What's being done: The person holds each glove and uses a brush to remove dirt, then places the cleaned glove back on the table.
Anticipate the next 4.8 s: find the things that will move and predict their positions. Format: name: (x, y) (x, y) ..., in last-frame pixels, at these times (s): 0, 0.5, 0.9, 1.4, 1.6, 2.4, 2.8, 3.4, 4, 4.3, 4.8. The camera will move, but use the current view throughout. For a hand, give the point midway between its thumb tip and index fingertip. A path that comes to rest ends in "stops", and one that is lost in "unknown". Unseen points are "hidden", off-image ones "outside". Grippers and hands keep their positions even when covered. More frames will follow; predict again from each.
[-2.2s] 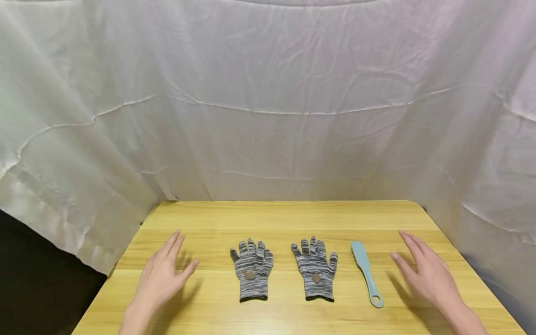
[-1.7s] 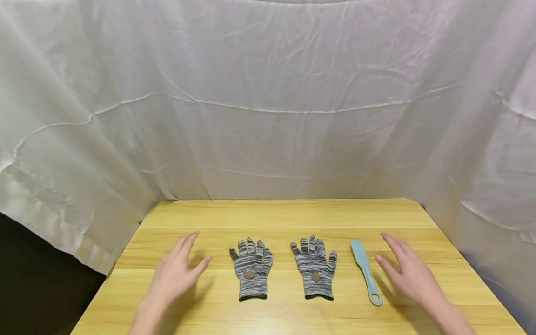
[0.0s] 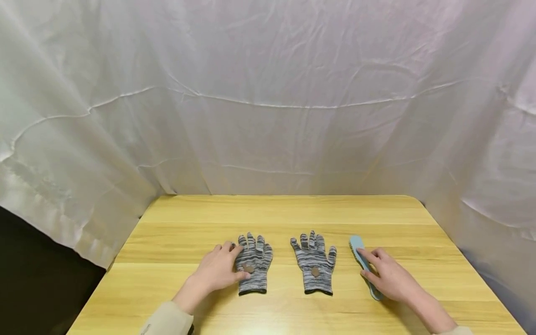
gray striped knit glove: (253, 265) (255, 264) (254, 264) (254, 263) (254, 263) (249, 257) (248, 251) (246, 234) (248, 213) (255, 210) (262, 216)
light blue cleaning brush: (364, 263) (365, 260) (364, 260) (364, 259) (363, 259) (366, 256) (364, 249) (359, 230) (332, 214) (314, 210) (293, 215)
left hand: (248, 259) (250, 261) (251, 261) (253, 263) (252, 264) (244, 257) (244, 250) (242, 231) (243, 211) (248, 211) (254, 215)
right hand: (360, 260) (363, 262) (362, 261) (363, 261) (363, 261) (367, 254) (366, 248) (360, 232) (333, 220) (317, 218) (296, 222)

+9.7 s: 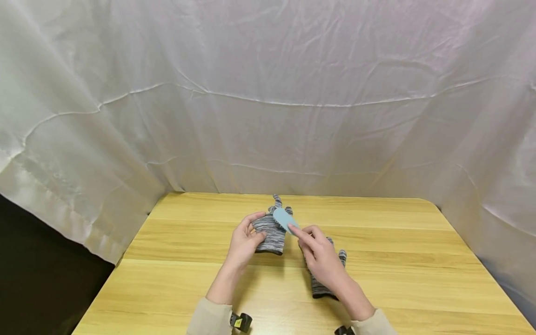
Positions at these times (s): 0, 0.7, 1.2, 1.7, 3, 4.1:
right hand: (297, 234) (299, 233) (297, 236) (299, 235) (297, 233) (288, 241)

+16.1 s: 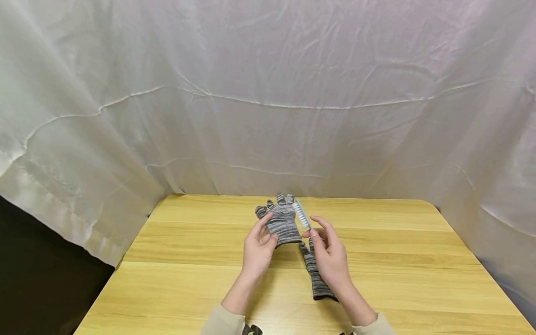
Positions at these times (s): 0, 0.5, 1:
light blue cleaning brush: (307, 224) (295, 231) hidden
right hand: (312, 224) (299, 234) unknown

